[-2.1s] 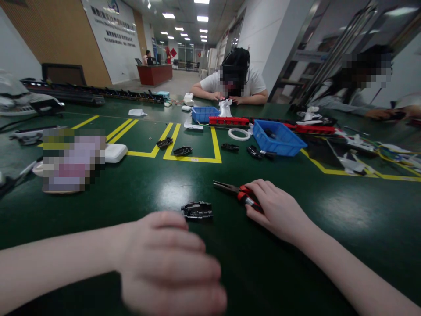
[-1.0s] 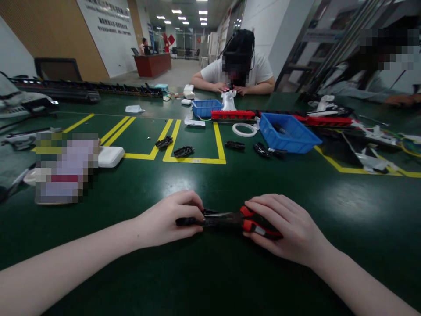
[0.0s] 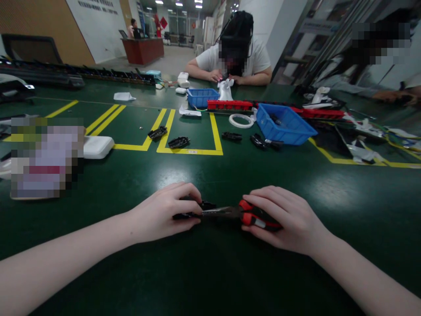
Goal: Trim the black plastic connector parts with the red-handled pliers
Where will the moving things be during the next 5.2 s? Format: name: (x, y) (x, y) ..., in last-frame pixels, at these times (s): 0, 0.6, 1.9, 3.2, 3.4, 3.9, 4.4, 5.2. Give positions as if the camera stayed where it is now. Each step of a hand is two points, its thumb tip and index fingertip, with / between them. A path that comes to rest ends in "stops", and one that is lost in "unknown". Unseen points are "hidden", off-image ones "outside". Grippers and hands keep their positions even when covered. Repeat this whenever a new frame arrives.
left hand: (194, 216)/(201, 218) (194, 215)/(199, 217) (197, 218)/(208, 218) stops
right hand: (247, 221)/(243, 199) (246, 225)/(243, 200) (247, 228)/(247, 207) (251, 225)/(247, 205) (251, 222)/(246, 203) (255, 221)/(249, 201) (250, 224)/(247, 204) (252, 220)/(249, 199)

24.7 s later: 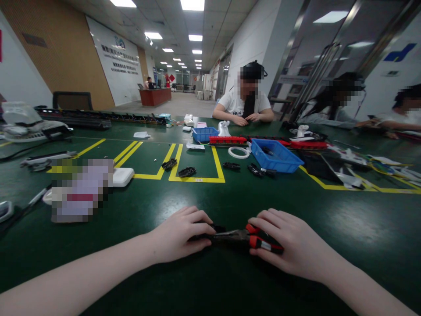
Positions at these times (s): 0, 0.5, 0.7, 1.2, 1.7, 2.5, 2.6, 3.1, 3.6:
red-handled pliers: (249, 237) (246, 237) (246, 238) (247, 238) (246, 237) (248, 234) (250, 233) (252, 232) (253, 229)
left hand: (206, 242)/(216, 236) (206, 243)/(216, 237) (206, 242)/(216, 236) (206, 242)/(216, 236) (207, 242)/(215, 235) (207, 241)/(213, 235) (207, 242)/(213, 234) (206, 242)/(213, 231) (205, 241)/(215, 226)
right hand: (253, 246)/(247, 224) (252, 248)/(245, 226) (251, 248)/(245, 227) (252, 247)/(246, 225) (252, 247)/(244, 226) (252, 245)/(245, 225) (253, 243)/(247, 224) (256, 241)/(250, 221) (257, 237)/(251, 215)

